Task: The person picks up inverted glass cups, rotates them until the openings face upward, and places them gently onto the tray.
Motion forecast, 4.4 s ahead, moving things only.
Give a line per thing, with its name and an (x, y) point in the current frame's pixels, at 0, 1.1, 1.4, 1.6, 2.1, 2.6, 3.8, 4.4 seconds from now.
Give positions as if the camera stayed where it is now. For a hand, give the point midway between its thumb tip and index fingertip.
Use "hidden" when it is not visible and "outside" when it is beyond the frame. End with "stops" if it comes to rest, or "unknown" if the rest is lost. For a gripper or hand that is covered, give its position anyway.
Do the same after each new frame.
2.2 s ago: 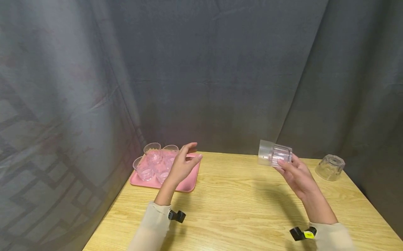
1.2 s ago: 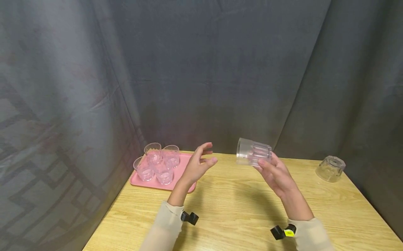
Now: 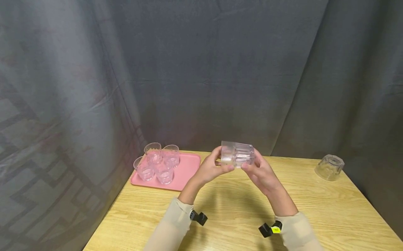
clear faceted glass cup: (237, 154) (236, 155) (236, 154) (234, 154) (231, 154) (226, 154) (214, 155) (205, 154)
left hand: (234, 156) (230, 157) (230, 157) (229, 157) (226, 156) (223, 156) (212, 154) (204, 153)
right hand: (244, 156) (243, 157) (243, 158) (246, 158) (251, 158) (258, 159) (276, 160) (295, 163)

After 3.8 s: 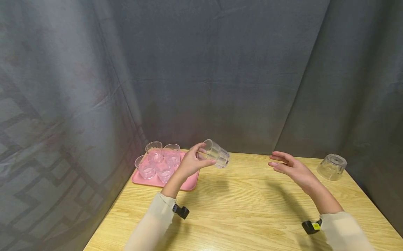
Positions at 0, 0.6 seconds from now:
clear faceted glass cup: (215, 154) (205, 153)
left hand: (213, 154) (204, 153)
right hand: (277, 160) (296, 163)

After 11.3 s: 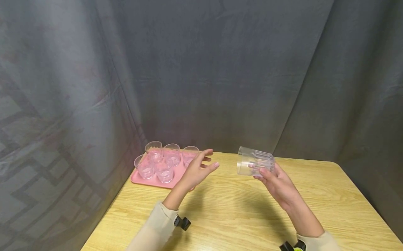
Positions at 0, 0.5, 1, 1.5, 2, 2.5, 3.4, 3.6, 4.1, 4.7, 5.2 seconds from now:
clear faceted glass cup: (255, 162) (246, 161) (238, 160) (231, 161) (224, 161) (213, 162) (200, 167) (198, 166) (191, 168) (187, 172) (185, 173)
left hand: (218, 158) (222, 161) (226, 164) (224, 164) (219, 163) (211, 165) (197, 168) (196, 169) (189, 169) (185, 170) (184, 172)
right hand: (261, 164) (252, 162) (244, 161) (237, 162) (229, 162) (218, 165) (207, 173) (205, 173) (201, 176) (196, 182) (198, 185)

